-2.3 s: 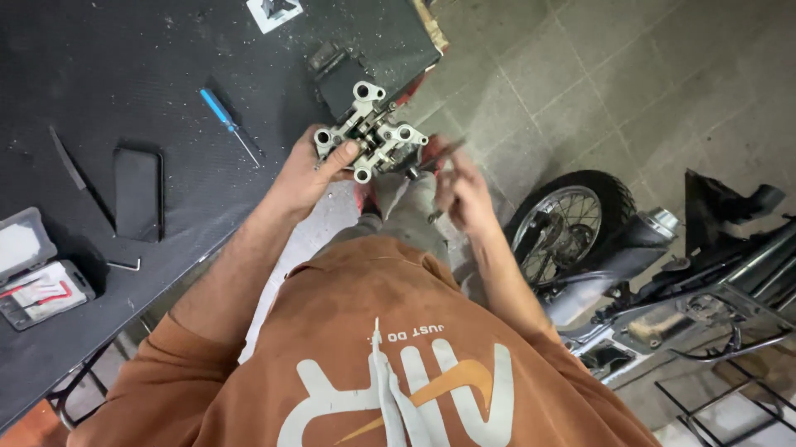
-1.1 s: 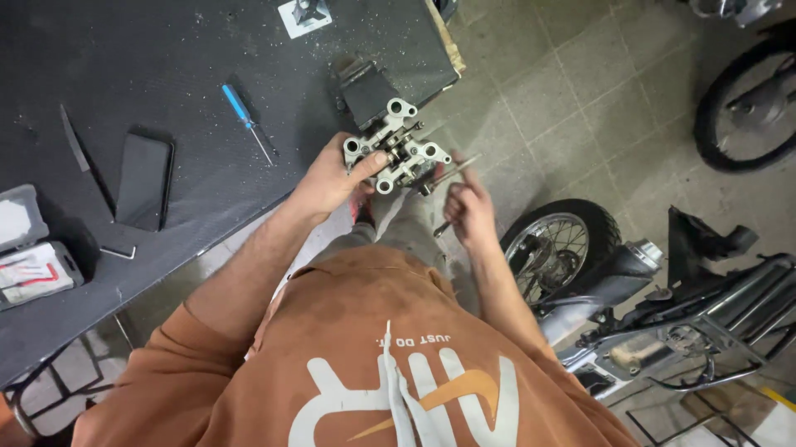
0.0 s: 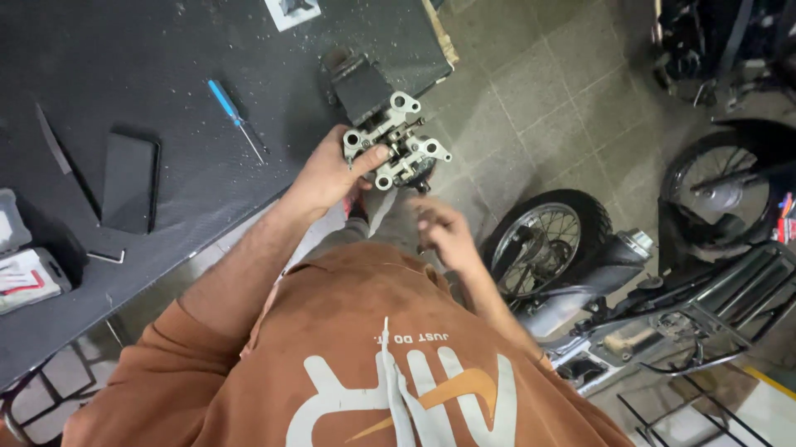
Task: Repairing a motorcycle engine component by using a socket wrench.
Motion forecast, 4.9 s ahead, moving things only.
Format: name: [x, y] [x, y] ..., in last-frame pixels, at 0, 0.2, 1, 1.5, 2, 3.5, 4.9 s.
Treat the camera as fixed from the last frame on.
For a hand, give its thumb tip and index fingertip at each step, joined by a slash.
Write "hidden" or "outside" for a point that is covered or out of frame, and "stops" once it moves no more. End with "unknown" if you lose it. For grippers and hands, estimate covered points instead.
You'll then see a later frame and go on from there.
steel bench vise handle: [422, 205] [402, 197] [394, 210] [394, 210] [394, 210] [394, 210] [432, 203]
left hand: [384, 150]/[369, 141] [386, 149]/[370, 138] [392, 143]/[390, 136] [384, 137]/[384, 127] [379, 137]/[380, 126] [383, 148]/[380, 131] [390, 155]/[387, 137]
right hand: [427, 225]/[417, 206] [410, 212]/[403, 204] [447, 143]/[446, 108] [423, 130]/[421, 129] [430, 159]/[422, 140] [455, 154]/[446, 135] [419, 214]/[410, 214]

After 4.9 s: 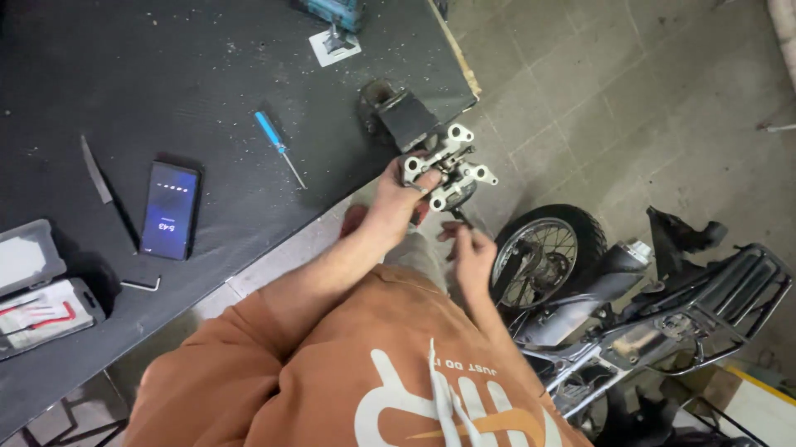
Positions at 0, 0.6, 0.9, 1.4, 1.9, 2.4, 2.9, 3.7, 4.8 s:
steel bench vise handle: [464, 221] [473, 218] [481, 198] [463, 230] [469, 212] [471, 202] [447, 211] [434, 223] hidden
left hand: [435, 178]/[428, 162] [441, 168]/[436, 155] [437, 170]/[431, 156] [432, 168]/[426, 155] [429, 166]/[425, 153] [428, 165]/[424, 150] [425, 166]/[421, 152] [428, 161]/[425, 146] [429, 171]/[420, 152]
right hand: [452, 232]/[442, 232] [473, 218]/[476, 218] [485, 193]/[498, 185] [449, 245]/[442, 222] [452, 242]/[447, 219] [488, 178]/[487, 167] [446, 196]/[434, 197] [411, 221]/[405, 232] [484, 124]/[490, 135]

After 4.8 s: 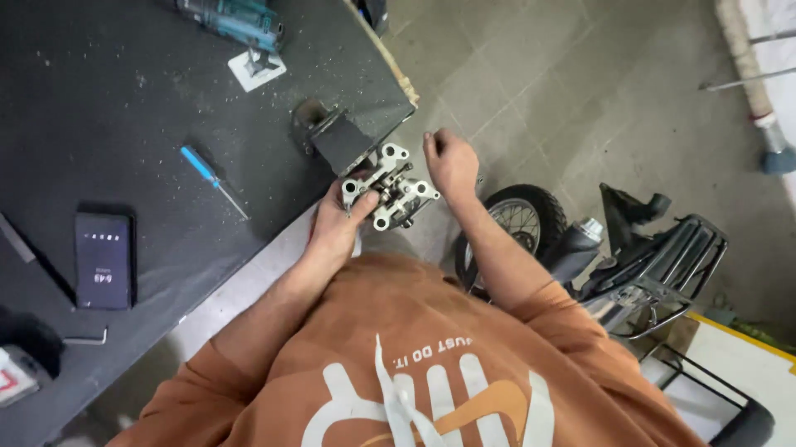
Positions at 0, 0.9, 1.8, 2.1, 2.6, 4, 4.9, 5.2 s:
ratchet socket wrench: [455, 161] [422, 141] [475, 151] [477, 148] [420, 177] [345, 177] [383, 177] [385, 187]
left hand: [372, 196]/[364, 174] [367, 209]/[356, 181] [358, 226]/[346, 200] [373, 218]/[372, 206] [367, 217]/[368, 205] [362, 216]/[355, 210] [360, 213]/[354, 206] [354, 210]/[349, 198]
right hand: [427, 134]/[435, 143] [418, 133]/[420, 145] [461, 150]/[453, 145] [466, 147]/[453, 136] [412, 194]/[401, 172] [357, 188]/[364, 184] [382, 211]/[372, 186] [373, 227]/[370, 191]

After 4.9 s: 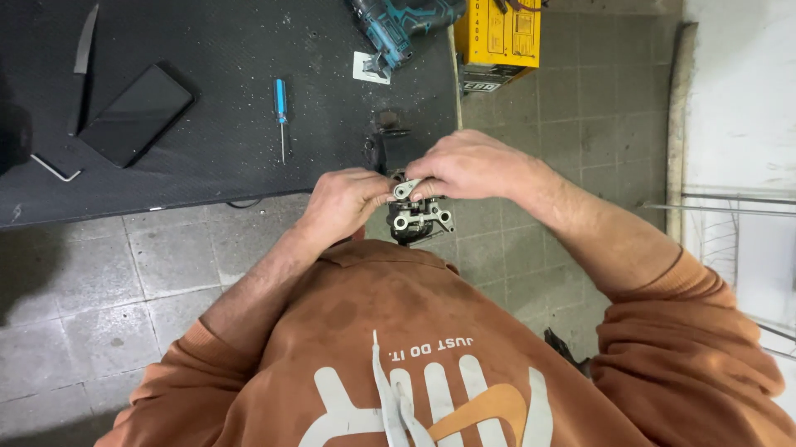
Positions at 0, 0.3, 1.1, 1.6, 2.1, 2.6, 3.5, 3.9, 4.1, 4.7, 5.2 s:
ratchet socket wrench: [429, 180] [429, 185] [435, 193] [442, 224] [435, 160] [442, 212] [443, 161] [436, 219] [433, 239] [450, 168] [432, 197]
left hand: [391, 199]/[390, 191] [388, 193]/[390, 183] [199, 171]/[199, 170] stops
right hand: [414, 203]/[414, 184] [402, 209]/[414, 184] [405, 203]/[420, 202] [412, 188]/[417, 204] [401, 197]/[419, 187] [410, 197]/[423, 207] [406, 198]/[427, 193] [398, 193]/[411, 212] [402, 188]/[408, 209] [411, 202]/[430, 199] [400, 204]/[415, 203]

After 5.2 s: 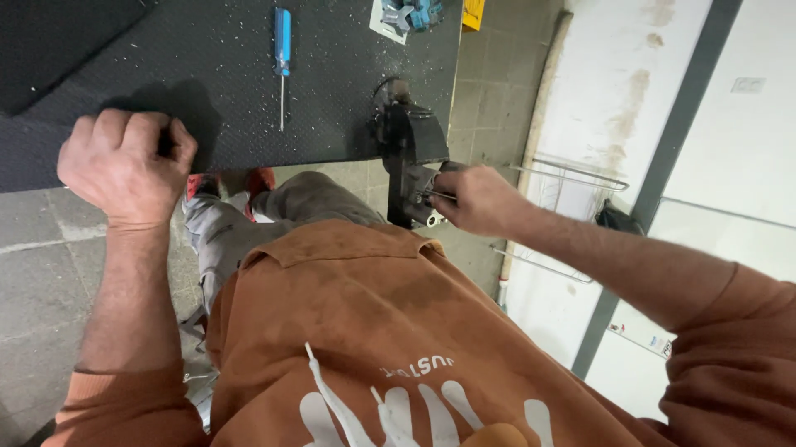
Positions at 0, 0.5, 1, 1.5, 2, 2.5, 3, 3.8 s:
ratchet socket wrench: [468, 200] [469, 198] [491, 168] [471, 240] [489, 175] [481, 228] [485, 150] [477, 208]
right hand: [432, 202]/[445, 201] [439, 191]/[442, 191] [440, 195]/[452, 196] [435, 194]/[435, 209] [443, 192]/[453, 194] [436, 189]/[436, 201] [446, 208]/[470, 187] [435, 191]/[440, 194]

